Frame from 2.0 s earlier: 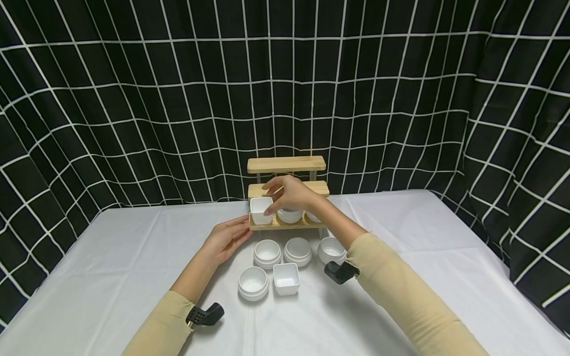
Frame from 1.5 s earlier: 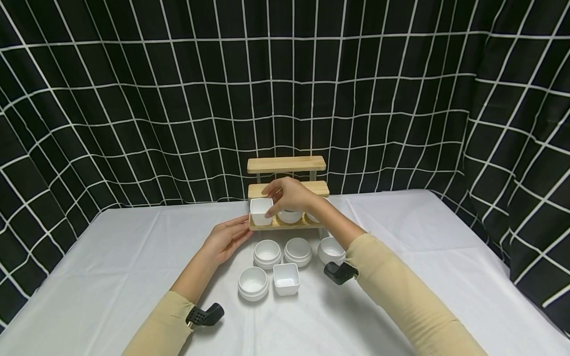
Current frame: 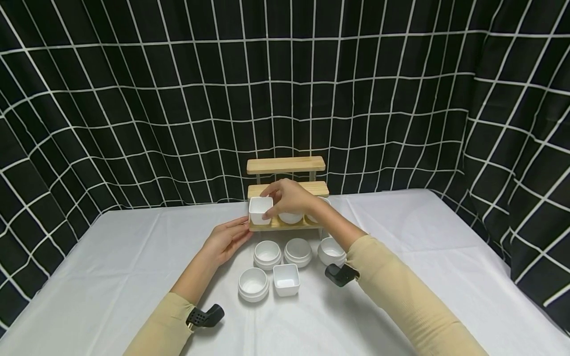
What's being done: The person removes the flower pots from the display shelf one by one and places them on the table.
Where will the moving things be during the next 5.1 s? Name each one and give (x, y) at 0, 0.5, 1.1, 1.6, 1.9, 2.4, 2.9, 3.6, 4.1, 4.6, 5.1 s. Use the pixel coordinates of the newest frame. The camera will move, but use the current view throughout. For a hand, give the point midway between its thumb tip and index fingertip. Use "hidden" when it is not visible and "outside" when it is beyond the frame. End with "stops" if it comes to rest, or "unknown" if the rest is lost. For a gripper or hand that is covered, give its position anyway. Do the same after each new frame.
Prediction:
white square flower pot: (261, 210) (261, 207) (263, 202) (264, 199) (269, 200) (276, 203) (281, 210) (290, 222) (302, 230) (310, 243) (317, 253)
right hand: (277, 204) (278, 202) (279, 197) (281, 194) (284, 195) (291, 198) (296, 205) (304, 216) (313, 223) (322, 235) (328, 244)

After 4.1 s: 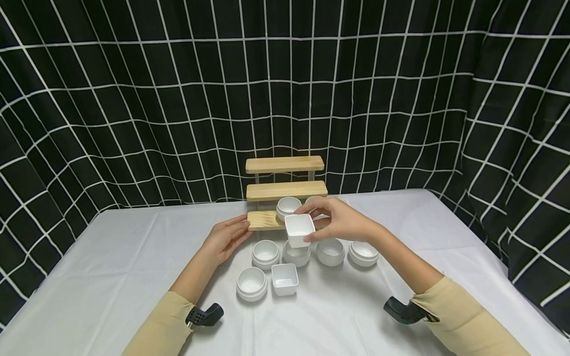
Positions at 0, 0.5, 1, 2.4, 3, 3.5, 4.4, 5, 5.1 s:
white square flower pot: (300, 229) (309, 242) (316, 252) (320, 266) (319, 273) stops
right hand: (312, 223) (320, 234) (326, 244) (332, 257) (331, 263) (330, 266) (330, 267) (331, 262) (332, 260)

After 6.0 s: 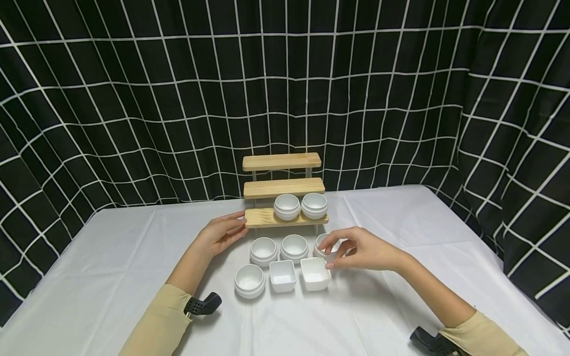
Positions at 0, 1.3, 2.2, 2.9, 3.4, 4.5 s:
right hand: (332, 251) (328, 234) (321, 219) (315, 204) (312, 194) (303, 189)

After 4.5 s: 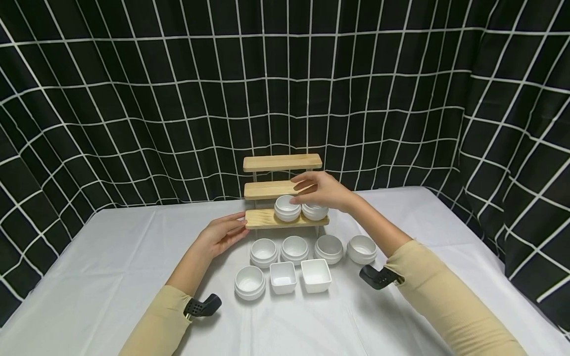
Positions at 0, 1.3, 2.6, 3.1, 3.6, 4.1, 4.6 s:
white round flower pot: (288, 209) (286, 210) (283, 210) (282, 212) stops
right hand: (304, 191) (299, 197) (288, 206) (286, 209) (283, 208) stops

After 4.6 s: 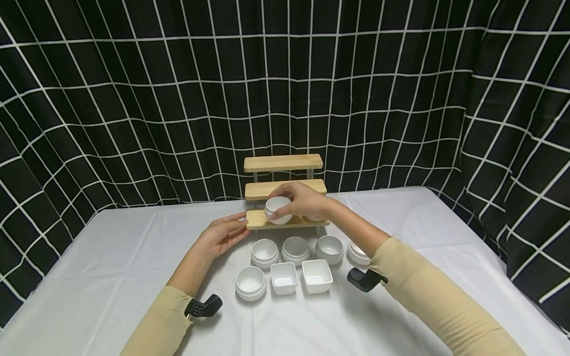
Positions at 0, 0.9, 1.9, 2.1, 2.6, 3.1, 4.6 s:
white round flower pot: (279, 210) (289, 208) (305, 212) (308, 214) (317, 219) (326, 226) (346, 249)
right hand: (284, 205) (293, 203) (308, 208) (311, 210) (320, 214) (327, 220) (347, 241)

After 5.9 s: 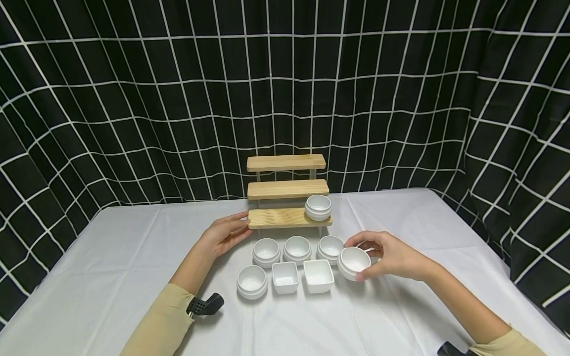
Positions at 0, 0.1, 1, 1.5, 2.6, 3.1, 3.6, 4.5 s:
right hand: (357, 254) (357, 255) (356, 261) (355, 264) (355, 263) (356, 257) (357, 251) (354, 236)

